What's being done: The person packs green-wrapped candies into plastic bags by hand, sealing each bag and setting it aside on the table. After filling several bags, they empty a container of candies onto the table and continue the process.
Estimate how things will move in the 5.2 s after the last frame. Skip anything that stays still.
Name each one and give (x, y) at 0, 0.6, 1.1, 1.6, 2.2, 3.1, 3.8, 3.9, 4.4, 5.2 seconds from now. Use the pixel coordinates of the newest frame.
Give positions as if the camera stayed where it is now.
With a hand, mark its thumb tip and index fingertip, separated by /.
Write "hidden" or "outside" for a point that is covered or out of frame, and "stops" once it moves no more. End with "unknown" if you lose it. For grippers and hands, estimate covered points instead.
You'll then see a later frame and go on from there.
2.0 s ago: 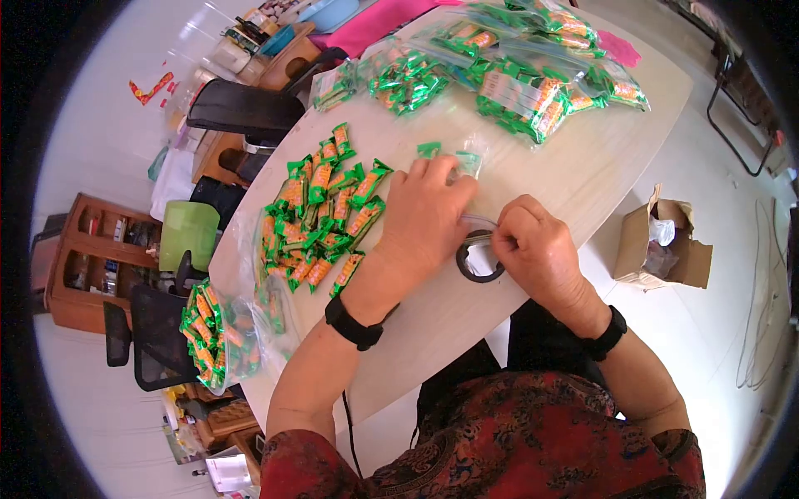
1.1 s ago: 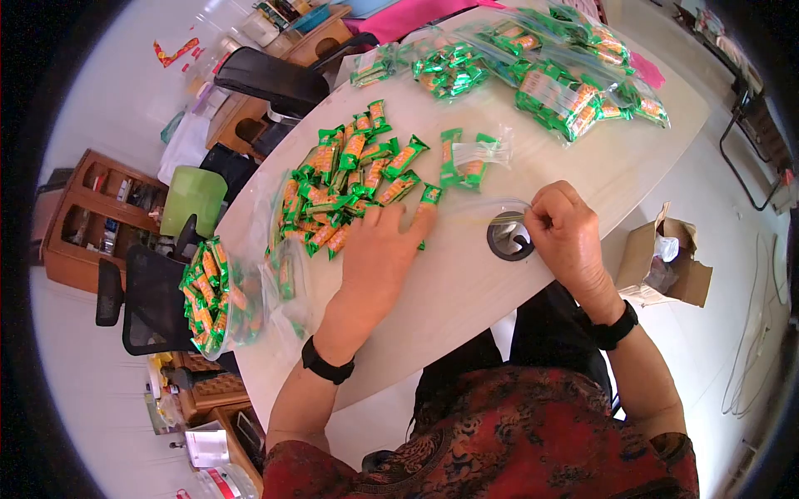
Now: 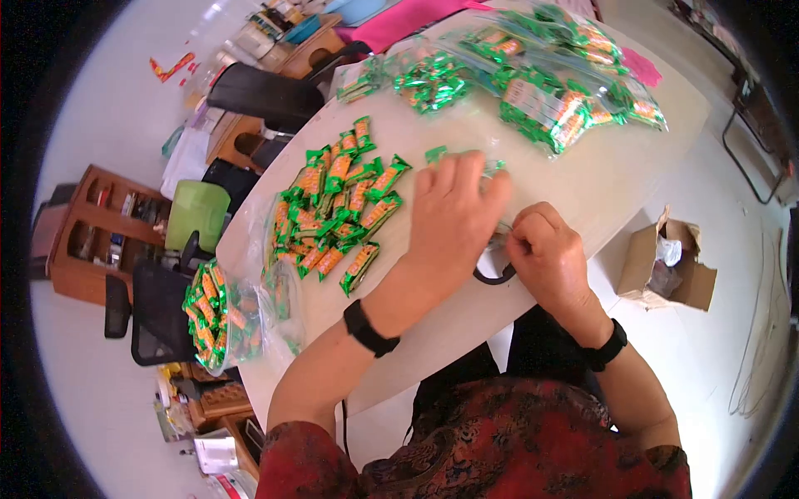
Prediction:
clear zip bag with white label: (489, 172) (453, 192) (453, 189) (464, 180) (472, 152) (461, 187) (464, 183) (464, 182) (463, 181) (471, 177)
green-wrapped candy: (360, 266) (364, 257) (468, 250) (500, 206) hidden hidden hidden hidden hidden hidden
green-wrapped candy: (381, 212) (381, 212) (381, 212) (381, 212) (381, 212) hidden (475, 236) (469, 232) (452, 215) (455, 181)
left hand: (485, 195)/(489, 182) (363, 281)/(355, 256) (449, 281)/(450, 261) (483, 254)/(488, 225) (481, 191)/(482, 177) (383, 240)/(387, 231) (452, 269)/(454, 263) (458, 258)/(457, 251) (432, 238)/(431, 243) (449, 212)/(442, 202)

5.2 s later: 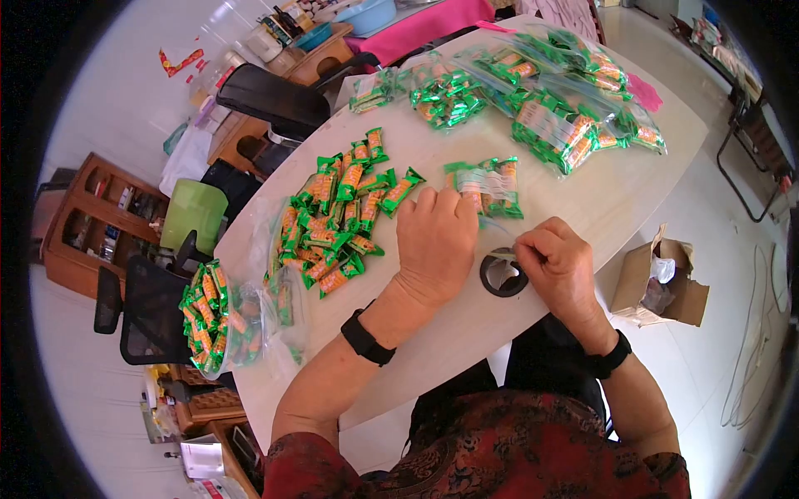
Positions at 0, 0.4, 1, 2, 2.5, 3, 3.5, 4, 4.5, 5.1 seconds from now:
clear zip bag with white label: (487, 193) (489, 192) (481, 198) (484, 196) (491, 192) (488, 188) (504, 184) (494, 187) (469, 197) (473, 196)
green-wrapped candy: (402, 191) (402, 191) (402, 191) (480, 239) (499, 220) (503, 200) hidden hidden hidden hidden
left hand: (464, 226)/(459, 215) (482, 232)/(495, 210) (430, 214)/(419, 167) (468, 263)/(465, 248) (497, 244)/(485, 227) (502, 240)/(506, 228) (500, 209)/(516, 193) (481, 210)/(487, 185) (344, 237)/(342, 228) (447, 308)/(450, 300)

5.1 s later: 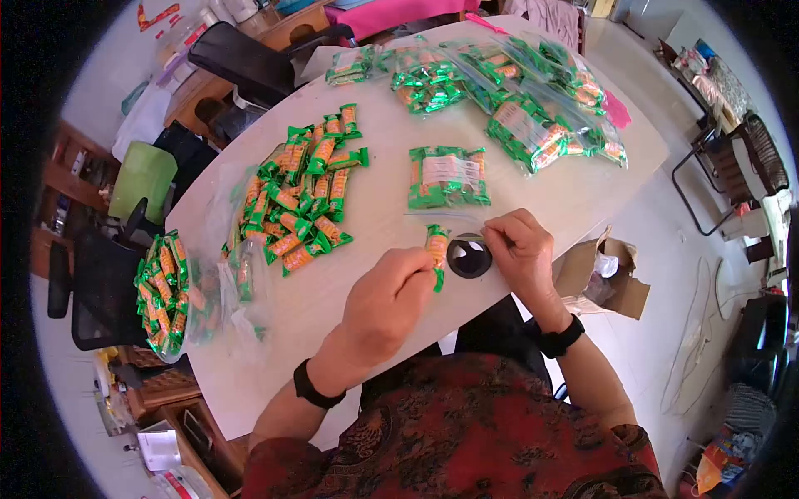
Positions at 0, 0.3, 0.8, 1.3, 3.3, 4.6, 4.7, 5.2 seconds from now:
clear zip bag with white label: (448, 183) (453, 181) (460, 172) (469, 170) (480, 186) (472, 177) stops
green-wrapped candy: (436, 253) (470, 231) (481, 187) hidden hidden hidden hidden hidden
green-wrapped candy: hidden hidden hidden hidden hidden (477, 207) (483, 216) (462, 214)
left hand: (424, 286)/(430, 279) (455, 259)/(455, 254) (472, 224)/(465, 224) (463, 195)/(463, 189) (461, 235)/(471, 219) (449, 235)/(452, 236) (457, 245)/(459, 246) (440, 250)/(442, 252)
right hand: (488, 230)/(490, 225) (490, 231)/(492, 224) (491, 231)/(494, 225) (487, 235)/(488, 230) (481, 229)/(489, 218) (502, 224)/(510, 215) (503, 224)/(510, 215) (501, 228)/(506, 221)

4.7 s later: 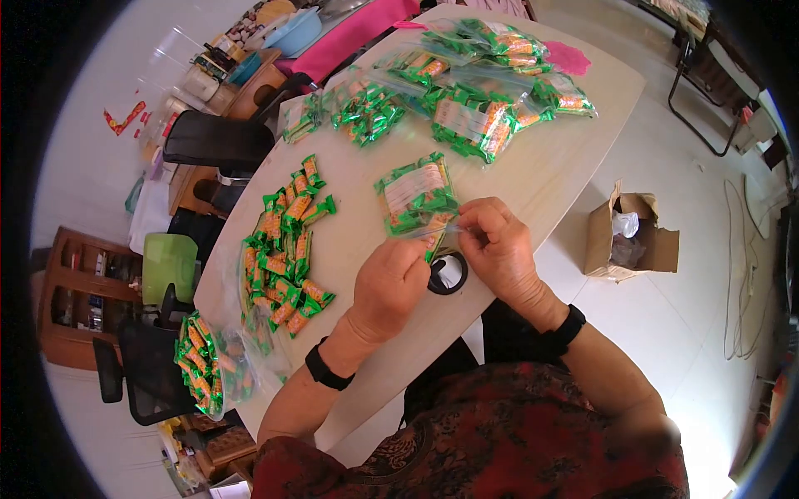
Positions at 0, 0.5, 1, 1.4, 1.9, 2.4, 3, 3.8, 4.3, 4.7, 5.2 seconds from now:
green-wrapped candy: (434, 232) (411, 238) (403, 219) (397, 212) (399, 207) (399, 210) hidden hidden hidden hidden hidden
left hand: (418, 268)/(415, 270) (402, 278)/(400, 281) (400, 254)/(393, 257) (391, 243)/(393, 236) (399, 243)/(395, 227) (394, 236)/(394, 225) (399, 224)/(393, 209) (396, 228)/(387, 210) (380, 220)/(374, 208) (401, 234)/(395, 208) (374, 212)/(368, 204)
right hand: (464, 231)/(465, 220) (464, 235)/(464, 228) (458, 238)/(460, 233) (458, 239)/(457, 235) (457, 241)/(456, 237) (450, 250)/(450, 245) (449, 249)/(452, 244) (457, 228)/(458, 222) (456, 243)/(453, 237) (462, 233)/(455, 212) (440, 220)/(435, 164)

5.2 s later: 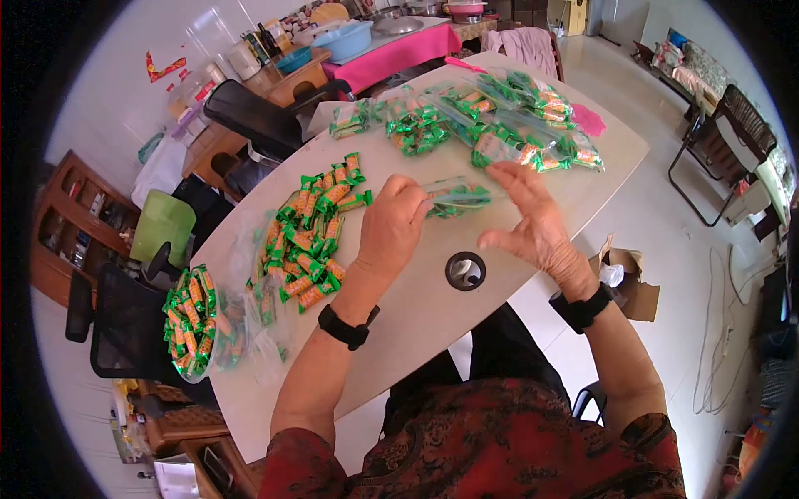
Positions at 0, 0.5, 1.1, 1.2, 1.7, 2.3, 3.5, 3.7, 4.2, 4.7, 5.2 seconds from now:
clear zip bag with white label: (458, 197) (443, 238) (434, 331) (445, 314) (472, 130) (461, 153) stops
empty clear plastic bag: (270, 339) (270, 339) (270, 339) (270, 339) (270, 339) (270, 339) (450, 267) (451, 266) (458, 275) (459, 269) (454, 274)
clear plastic bag with a few candies: (255, 272) (255, 272) (255, 272) (255, 272) (255, 272) (255, 272) (255, 272) (249, 263) (265, 290) (244, 293) (244, 293)
left hand: (425, 204)/(424, 196) (390, 216)/(383, 217) (439, 311)/(417, 303) (423, 310)/(403, 309) (374, 269)/(361, 277) (309, 304)/(295, 302) (273, 282)/(274, 270) (268, 255)/(267, 248) (251, 268)/(252, 271) (241, 285)/(228, 263) (195, 357)/(203, 346)
right hand: (483, 219)/(492, 174) (486, 205)/(494, 205) (446, 300)/(462, 293) (462, 299)/(483, 297) (500, 85)/(500, 101) (468, 207)/(461, 188) (416, 246)/(408, 249) (425, 247)/(419, 251) (437, 254)/(429, 257) stops

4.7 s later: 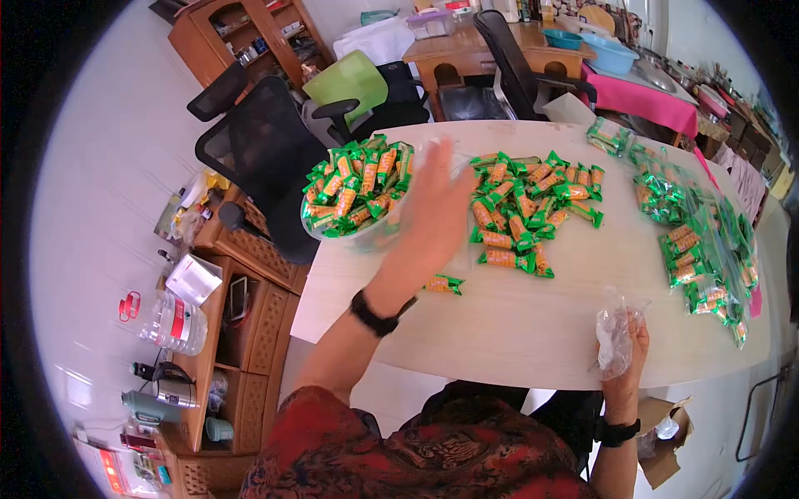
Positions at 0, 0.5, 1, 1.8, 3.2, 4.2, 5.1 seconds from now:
empty clear plastic bag: (615, 334) (606, 334) (609, 327) (623, 230) (654, 246) (632, 323) (601, 305)
translucent plastic bowl: (358, 191) (359, 191) (373, 139) (574, 153) (358, 176) (392, 179) (392, 179)
left hand: (456, 198)/(460, 169) (330, 215)/(344, 211) (320, 181)/(336, 168) (508, 169)/(520, 112) (348, 198)/(354, 192) (478, 291)/(481, 243) (596, 265)/(594, 261)
right hand: (629, 312)/(620, 311) (625, 312)/(618, 311) (633, 306)/(622, 293) (639, 222)/(629, 210) (670, 253)/(663, 245) (658, 305)/(648, 304) (658, 327)/(653, 327)

